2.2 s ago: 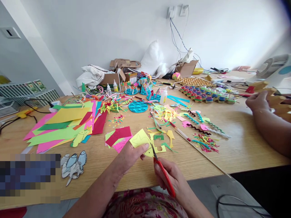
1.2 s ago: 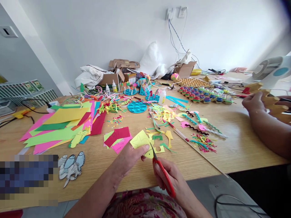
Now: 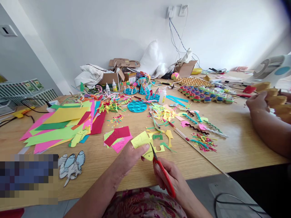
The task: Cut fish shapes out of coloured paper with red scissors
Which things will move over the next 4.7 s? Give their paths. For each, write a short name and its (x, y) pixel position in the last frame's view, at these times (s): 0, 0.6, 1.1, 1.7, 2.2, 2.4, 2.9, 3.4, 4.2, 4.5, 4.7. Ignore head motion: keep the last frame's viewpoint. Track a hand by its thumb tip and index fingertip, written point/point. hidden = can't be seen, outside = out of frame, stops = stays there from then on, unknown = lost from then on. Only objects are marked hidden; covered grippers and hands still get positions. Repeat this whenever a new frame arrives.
yellow paper with fish outline: (143, 144) (145, 144) (144, 145) (145, 146) (144, 147) (145, 147) (145, 147) (144, 148) (143, 150) stops
left hand: (150, 145)/(150, 148) (151, 147)/(152, 149) (151, 147)/(155, 147) (151, 149)/(156, 148) (151, 152)/(155, 148) (152, 150)/(156, 148) (152, 150)/(157, 148) (151, 152)/(154, 150) (150, 154)/(151, 153) (149, 155)/(146, 156) (148, 156)/(146, 155)
right hand: (154, 162)/(162, 178) (155, 162)/(161, 177) (154, 164)/(161, 180) (154, 163)/(160, 179) (154, 164)/(162, 181) (154, 164)/(160, 181) (155, 164)/(162, 180) (154, 166)/(162, 183) stops

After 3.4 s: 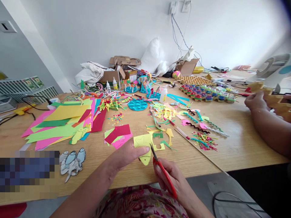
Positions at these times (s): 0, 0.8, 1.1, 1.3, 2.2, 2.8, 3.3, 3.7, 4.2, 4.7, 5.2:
left hand: (152, 150)/(155, 148) (151, 151)/(151, 151) (150, 153)/(147, 154) (149, 154)/(146, 153) (152, 149)/(153, 149) (150, 151)/(147, 151) (150, 150)/(148, 151) (153, 149)/(152, 150) (149, 151)/(152, 149) (150, 148)/(154, 147) (151, 148)/(155, 147)

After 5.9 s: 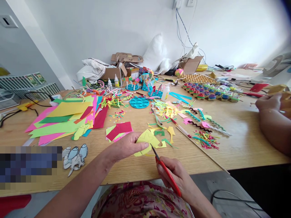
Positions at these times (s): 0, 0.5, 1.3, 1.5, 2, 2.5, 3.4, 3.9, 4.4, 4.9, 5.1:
red-handled scissors: (166, 170) (165, 169) (163, 170) (163, 170) (162, 169) (162, 170) (167, 170) (169, 175) (168, 175) (166, 175) (165, 174)
yellow paper with fish outline: (147, 142) (147, 142) (146, 142) (146, 143) (145, 145) (145, 145) (148, 143) (153, 149) (157, 147) stops
left hand: (152, 146)/(155, 147) (151, 149)/(158, 147) (147, 149)/(151, 149) (148, 149)/(151, 151) (148, 145)/(150, 146) (148, 144)/(150, 146) (152, 140)/(153, 138) (154, 143)/(155, 142) (156, 142)/(155, 140) (158, 142)/(154, 144) (159, 142)/(153, 143)
right hand: (156, 162)/(166, 178) (156, 162)/(165, 178) (152, 165)/(163, 178) (152, 166)/(164, 178) (152, 165)/(164, 177) (151, 165)/(164, 177) (155, 160)/(161, 178) (159, 160)/(155, 175) (158, 159)/(156, 172) stops

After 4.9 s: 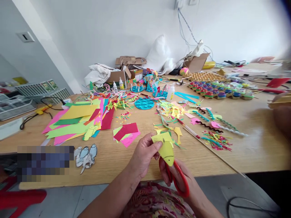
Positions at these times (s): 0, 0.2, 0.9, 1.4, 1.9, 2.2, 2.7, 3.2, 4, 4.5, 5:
red-handled scissors: (174, 175) (173, 175) (174, 172) (174, 170) (174, 170) (174, 169) (174, 173) stops

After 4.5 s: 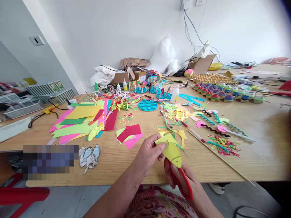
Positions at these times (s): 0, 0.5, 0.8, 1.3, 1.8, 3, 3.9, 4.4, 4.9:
red-handled scissors: (180, 177) (180, 178) (180, 178) (181, 179) (182, 180) (184, 184) (187, 186) (186, 178) (188, 142)
yellow paper with fish outline: (170, 149) (171, 149) (172, 150) (171, 151) (172, 152) (172, 156) (174, 158) (172, 154) (164, 146)
left hand: (168, 143)/(166, 146) (169, 143)/(167, 147) (170, 144)/(167, 147) (169, 143)/(166, 148) (169, 144)/(166, 150) (169, 146)/(167, 154) (172, 147)/(170, 155) (173, 144)/(169, 150) (170, 137)/(164, 140)
right hand: (168, 162)/(167, 177) (169, 162)/(164, 174) (169, 162)/(168, 176) (168, 162)/(164, 173) (169, 161)/(166, 174) (171, 164)/(173, 183) (177, 167)/(176, 186) (175, 160)/(162, 166) (176, 142)/(177, 145)

